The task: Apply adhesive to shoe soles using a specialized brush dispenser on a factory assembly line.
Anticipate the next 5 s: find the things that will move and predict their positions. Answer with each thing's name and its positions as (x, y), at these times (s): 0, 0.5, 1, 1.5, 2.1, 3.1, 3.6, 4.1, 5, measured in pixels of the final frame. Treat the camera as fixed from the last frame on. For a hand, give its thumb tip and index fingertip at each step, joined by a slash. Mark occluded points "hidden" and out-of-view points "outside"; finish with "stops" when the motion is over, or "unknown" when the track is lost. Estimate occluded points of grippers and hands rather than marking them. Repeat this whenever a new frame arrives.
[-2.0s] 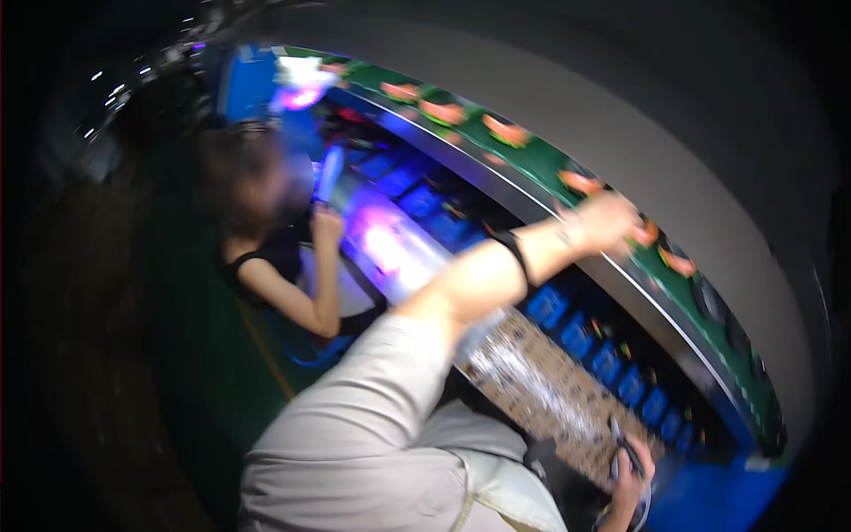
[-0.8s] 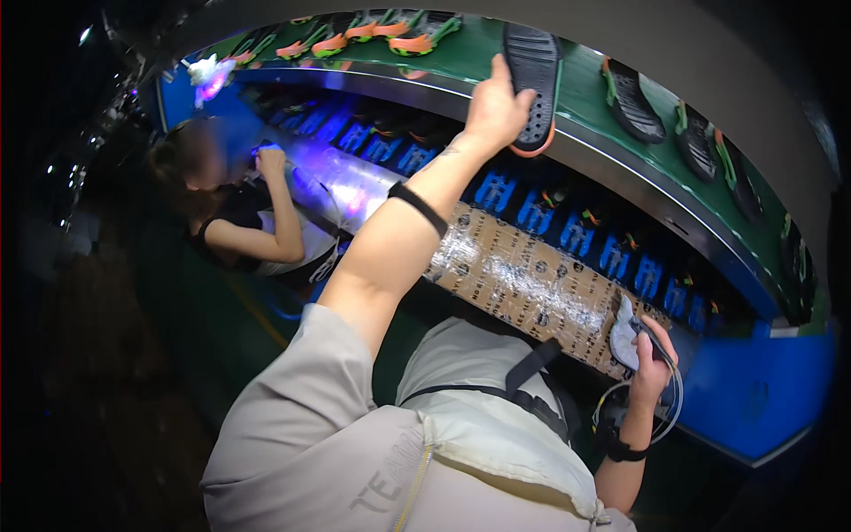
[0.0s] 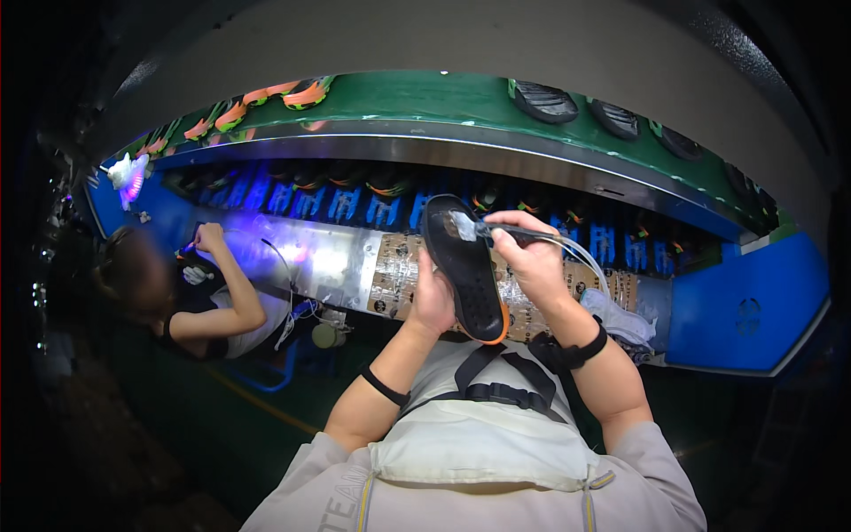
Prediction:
glue brush with feed tube: (503, 231) (523, 279) (500, 257) (488, 274) (495, 306) (497, 285) (530, 261) (502, 234) (449, 235)
black sole with orange and green trim: (464, 269) (466, 256) (479, 278) (443, 255) (430, 196) (511, 225) (421, 287) (462, 269) (432, 250)
left hand: (417, 247)/(472, 236) (424, 230)/(481, 230) (428, 248)/(484, 240) (378, 232)/(447, 208) (349, 183)/(452, 168) (542, 185)/(514, 221) (373, 268)/(421, 281) (436, 276)/(477, 272) (399, 257)/(439, 237)
right hand: (493, 234)/(487, 223) (510, 291)/(503, 273) (491, 270)/(483, 249) (484, 287)/(479, 265) (488, 323)/(476, 305) (501, 294)/(481, 275) (528, 269)/(522, 256) (488, 234)/(486, 227) (442, 251)/(438, 224)

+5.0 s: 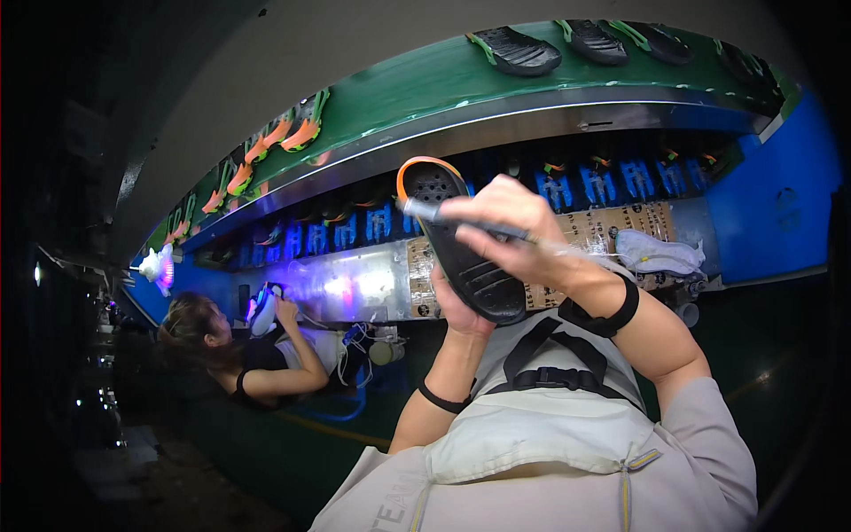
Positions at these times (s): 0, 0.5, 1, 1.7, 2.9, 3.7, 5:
glue brush with feed tube: (465, 222) (470, 295) (488, 330) (504, 292) (576, 240) (570, 229) (503, 230)
black sole with orange and green trim: (461, 242) (430, 231) (391, 230) (456, 200) (398, 138) (365, 104) (365, 104)
black sole with orange and green trim: (307, 120) (307, 120) (307, 120) (307, 120) (307, 120) hidden (403, 249)
left hand: (433, 259)/(466, 227) (416, 261)/(455, 228) (364, 258)/(437, 216) (402, 205)/(452, 195) (353, 145)/(416, 139) (276, 155)/(268, 143) (388, 247)/(425, 225)
right hand: (464, 241)/(450, 215) (467, 310)/(443, 301) (492, 345)/(468, 342) (502, 308)/(473, 297) (569, 255)/(559, 229) (566, 239)/(559, 218) (507, 235)/(499, 222)

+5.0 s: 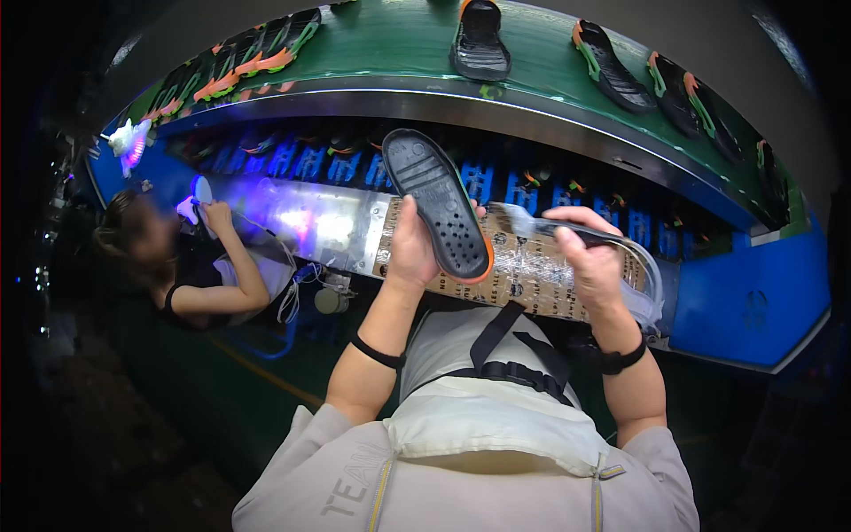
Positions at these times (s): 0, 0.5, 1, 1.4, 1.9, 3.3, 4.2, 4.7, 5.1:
glue brush with feed tube: (552, 226) (515, 236) (503, 235) (509, 241) (488, 296) (515, 253) (520, 199) (494, 228) (481, 200)
black sole with orange and green trim: (437, 205) (481, 227) (492, 243) (466, 227) (417, 181) (456, 180) (476, 242) (460, 224) (448, 225)
left hand: (417, 196)/(460, 188) (434, 209)/(485, 197) (445, 217)/(510, 208) (426, 201)/(479, 192) (373, 164)/(454, 157) (424, 140)/(463, 157) (444, 237)/(491, 234) (430, 218)/(471, 205) (412, 224)/(454, 201)
right hand: (555, 232)/(549, 216) (500, 240)/(495, 223) (495, 243)/(488, 220) (498, 259)/(490, 237) (484, 323)/(465, 302) (506, 268)/(493, 248) (503, 197)/(504, 187) (485, 234)/(483, 212) (471, 210)/(473, 181)

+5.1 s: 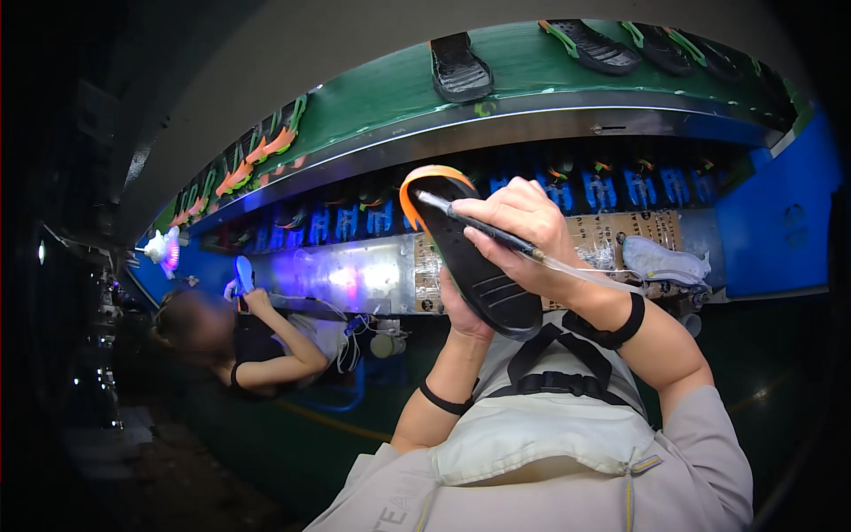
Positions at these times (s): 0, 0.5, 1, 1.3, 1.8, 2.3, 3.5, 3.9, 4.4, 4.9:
glue brush with feed tube: (479, 225) (471, 275) (474, 326) (487, 334) (509, 329) (519, 305) (573, 253) (571, 226) (468, 224) (513, 279)
black sole with orange and green trim: (471, 253) (432, 229) (393, 230) (382, 234) (448, 199) (497, 219) (380, 83) stops
black sole with orange and green trim: (286, 125) (286, 125) (286, 125) (286, 125) (286, 125) (286, 125) (303, 135) (313, 183) (451, 260) (448, 256)
left hand: (436, 262)/(469, 229) (420, 251)/(458, 222) (374, 258)/(419, 215) (355, 251)/(411, 209) (386, 202)/(449, 182) (458, 189)/(486, 199) (299, 124)/(293, 123) (315, 178)/(308, 173) (408, 251)/(441, 221) (404, 241)/(454, 219)
right hand: (474, 237)/(464, 210) (463, 289)/(447, 269) (476, 341)/(447, 332) (493, 354)/(462, 341) (519, 347)/(484, 341) (519, 321)/(487, 314) (570, 265)/(565, 245) (562, 236)/(560, 222) (464, 231)/(457, 221) (500, 287)/(488, 272)

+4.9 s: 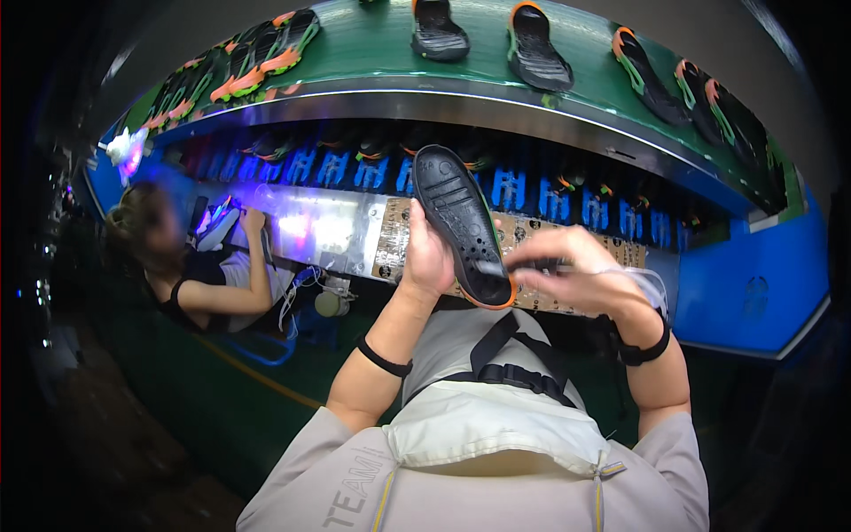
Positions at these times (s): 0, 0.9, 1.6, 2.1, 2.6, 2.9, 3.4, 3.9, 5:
glue brush with feed tube: (532, 267) (493, 288) (511, 266) (515, 259) (517, 260) (541, 235) (487, 191) (475, 218) (449, 264)
black sole with orange and green trim: (463, 227) (434, 205) (469, 160) (507, 198) (428, 185) (407, 256) (455, 228) (447, 208) (404, 172)
left hand: (414, 200)/(474, 192) (375, 187)/(459, 167) (419, 113)/(497, 126) (554, 154)/(536, 183) (404, 153)/(444, 161) (367, 250)/(414, 254) (422, 239)/(468, 225) (414, 222)/(456, 204) (380, 213)/(430, 187)
right hand: (517, 272)/(508, 255) (486, 301)/(472, 278) (505, 283)/(484, 261) (510, 287)/(485, 263) (506, 275)/(490, 256) (532, 239)/(526, 230) (466, 195)/(467, 188) (461, 227)/(458, 208) (442, 269)/(429, 250)

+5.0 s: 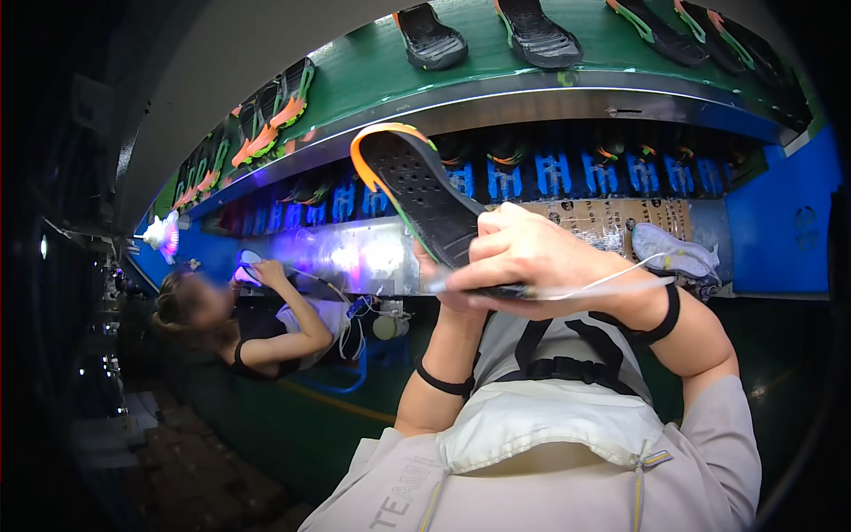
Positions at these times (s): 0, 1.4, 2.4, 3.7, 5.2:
glue brush with feed tube: (485, 287) (570, 232) (581, 120) (559, 144) (531, 147)
black sole with orange and green trim: (423, 199) (508, 200) (529, 213) (516, 246) (528, 297)
left hand: (413, 243)/(457, 204) (466, 193)/(499, 200) (507, 248)/(501, 202) (505, 264)/(499, 235) (534, 243)/(530, 243)
right hand: (480, 293)/(462, 279) (562, 259)/(530, 242) (547, 172)/(558, 90) (565, 186)/(551, 124) (577, 130)/(514, 128)

